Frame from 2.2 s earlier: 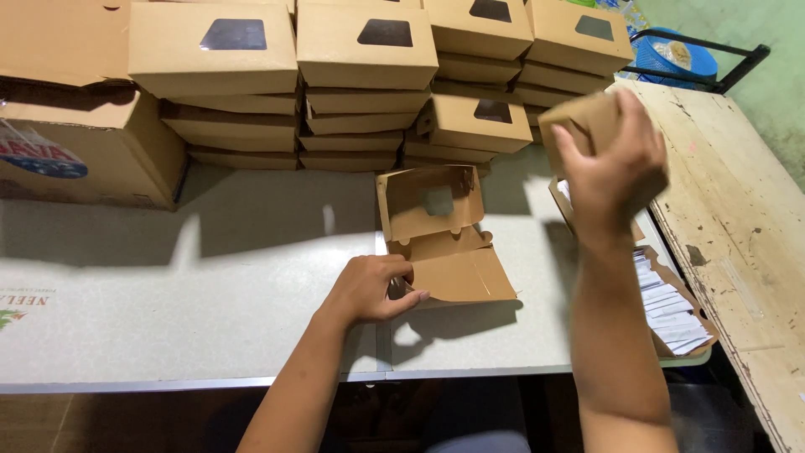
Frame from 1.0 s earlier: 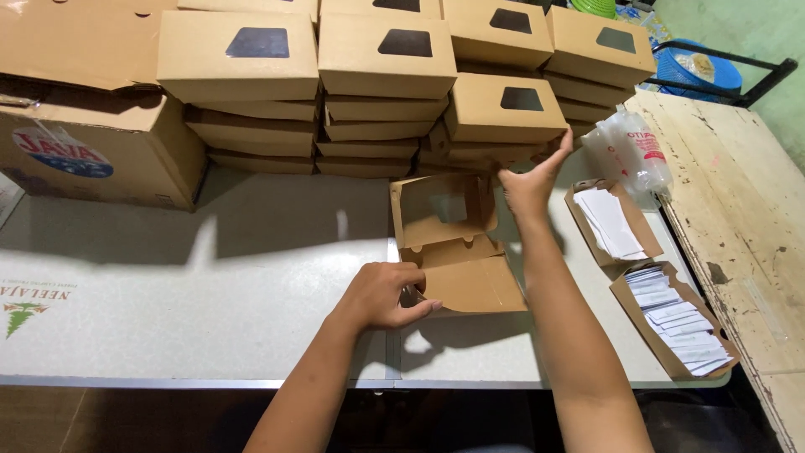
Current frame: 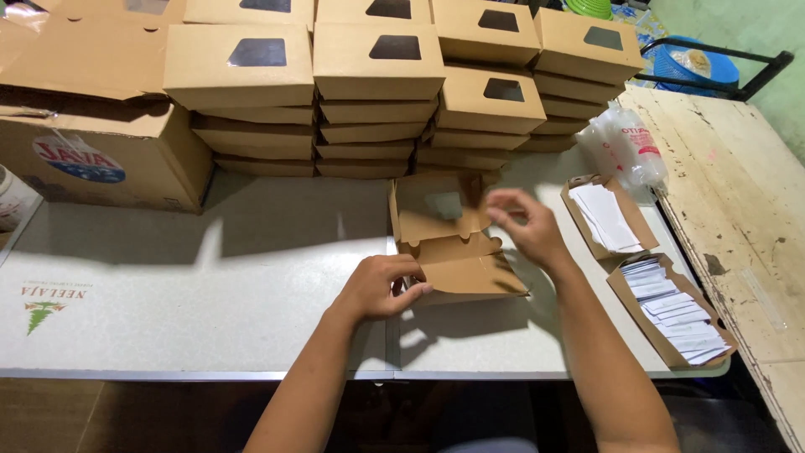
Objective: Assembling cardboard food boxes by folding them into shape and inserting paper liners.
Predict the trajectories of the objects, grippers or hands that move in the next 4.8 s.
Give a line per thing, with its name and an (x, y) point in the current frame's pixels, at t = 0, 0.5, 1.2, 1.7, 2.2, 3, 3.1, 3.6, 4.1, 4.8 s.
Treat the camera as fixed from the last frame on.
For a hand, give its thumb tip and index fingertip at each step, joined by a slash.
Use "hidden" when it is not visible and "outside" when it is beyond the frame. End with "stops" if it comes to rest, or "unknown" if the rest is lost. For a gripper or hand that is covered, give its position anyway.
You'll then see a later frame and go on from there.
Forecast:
folding cardboard window box: (455, 242) (448, 274) (454, 267) (454, 261) (454, 248) (456, 238) stops
left hand: (426, 287)/(421, 290) (369, 294)/(372, 293) (397, 321)/(393, 313) (380, 308)/(382, 303) (373, 307)/(378, 301) (392, 284)/(392, 277) (389, 281)/(389, 275) (388, 273)/(380, 271) (393, 280)/(381, 267) (390, 282)/(391, 276)
right hand: (485, 213)/(488, 197) (483, 356)/(472, 329) (443, 359)/(442, 334) (421, 339)/(413, 326) (434, 303)/(430, 300) (406, 266)/(408, 270) (409, 262)/(410, 271) (408, 261)/(396, 259) (403, 264)/(400, 262) (408, 277)/(403, 280)

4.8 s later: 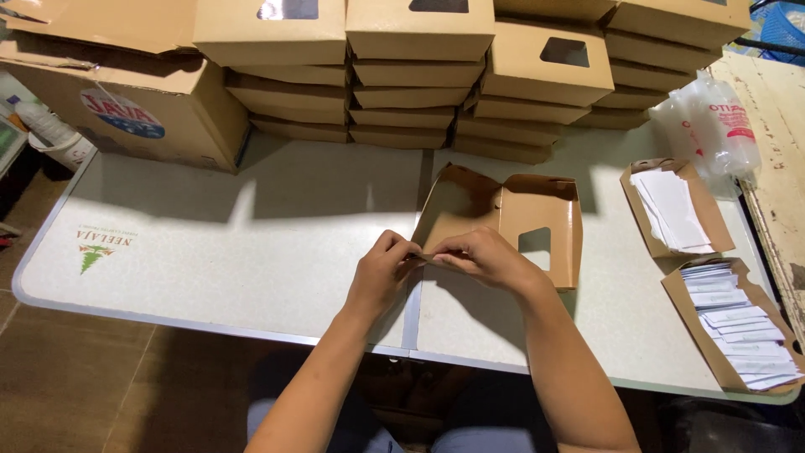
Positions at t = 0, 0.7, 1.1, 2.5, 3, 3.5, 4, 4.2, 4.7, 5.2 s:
folding cardboard window box: (499, 226) (495, 225) (491, 214) (491, 216) (487, 216) (486, 211) (480, 202) (475, 197) (476, 192) (492, 206)
left hand: (419, 261)/(420, 256) (416, 265)/(411, 265) (415, 261)/(409, 259) (446, 249)/(443, 250) (453, 241)/(441, 247) (452, 240)/(440, 247) (450, 247)/(443, 251) (444, 245)/(435, 255) (457, 250)/(459, 250) (460, 251)/(466, 237)
right hand: (437, 259)/(431, 261) (439, 270)/(437, 270) (463, 274)/(464, 246) (492, 277)/(488, 271) (478, 267)/(479, 264) (469, 260)/(476, 264) (465, 250)/(475, 253) (494, 286)/(510, 291) (462, 259)/(473, 254) (495, 242)/(518, 224)

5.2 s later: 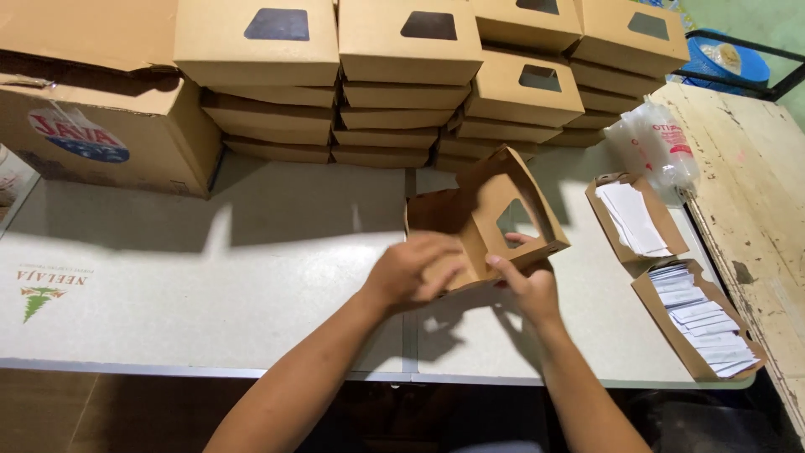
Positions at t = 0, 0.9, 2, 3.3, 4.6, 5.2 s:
folding cardboard window box: (484, 221) (475, 246) stops
white paper liner: hidden hidden (633, 200) (453, 290) (465, 292) (465, 292)
small white paper packet: hidden hidden hidden hidden (690, 302) (691, 264)
left hand: (458, 268)/(464, 253) (440, 250)/(447, 226) (439, 255)/(439, 239) (434, 239)/(438, 238) (439, 243)/(443, 239) (437, 245)/(443, 239)
right hand: (488, 256)/(506, 237) (538, 215)/(511, 215) (620, 218)/(632, 217) (481, 296)/(483, 292) (692, 310)/(678, 294) (687, 272)/(685, 264)

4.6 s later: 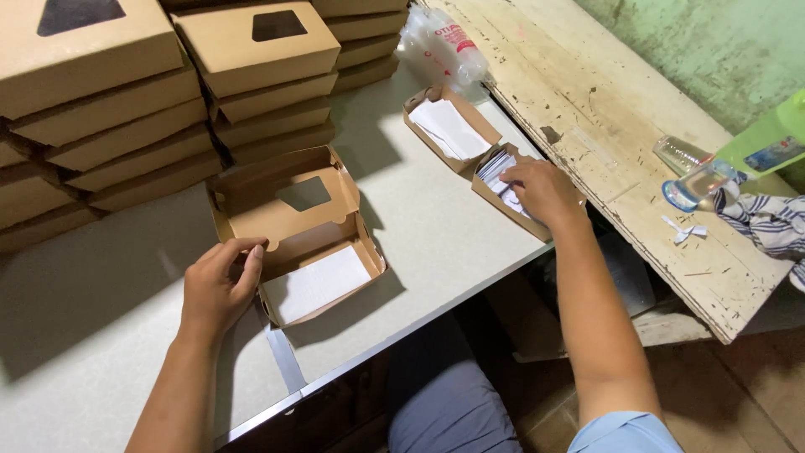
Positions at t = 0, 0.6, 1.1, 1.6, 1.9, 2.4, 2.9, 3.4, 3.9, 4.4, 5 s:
folding cardboard window box: (297, 234) (302, 235) (293, 233) (298, 236) (305, 229) (302, 233) (320, 264) (302, 271) (304, 260) stops
small white paper packet: (513, 184) (491, 155) (293, 257) (297, 295) (297, 295) (297, 295) hidden hidden hidden hidden hidden
left hand: (262, 250)/(267, 242) (263, 252)/(266, 243) (259, 254)/(262, 246) (254, 254)/(261, 245) (249, 249)/(209, 204) (223, 242)/(205, 202) (248, 325)/(245, 278) (267, 341)/(239, 314) (263, 326)/(252, 316) (269, 324)/(236, 302) (337, 290)/(348, 247)
right hand: (518, 189)/(503, 181) (494, 162)/(488, 156) (306, 275)/(295, 260) (311, 192)/(319, 189) (334, 178)/(336, 167) (351, 207)/(334, 184) (403, 245)/(362, 215) (350, 316)/(288, 285) (312, 302)/(276, 294) (367, 284)/(351, 237) (378, 275)/(371, 276)

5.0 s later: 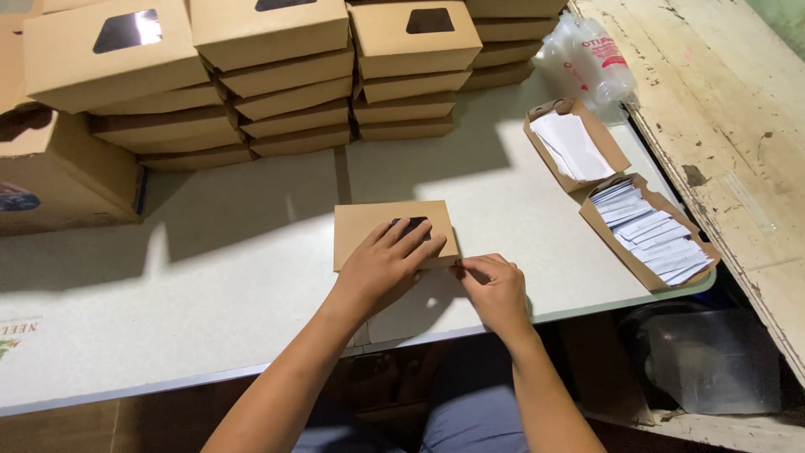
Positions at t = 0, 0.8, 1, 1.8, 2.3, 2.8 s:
folding cardboard window box: (394, 235) (395, 237) (395, 237) (393, 240) (431, 146) (419, 1)
left hand: (419, 271)/(441, 236) (425, 270)/(443, 233) (424, 268)/(445, 233) (349, 266)/(329, 249) (342, 267)/(338, 245) (345, 273)/(350, 262)
right hand: (460, 270)/(454, 268) (459, 271)/(445, 262) (459, 273)/(447, 261) (444, 252)/(453, 241) (501, 156)/(511, 159) outside/(482, 3)

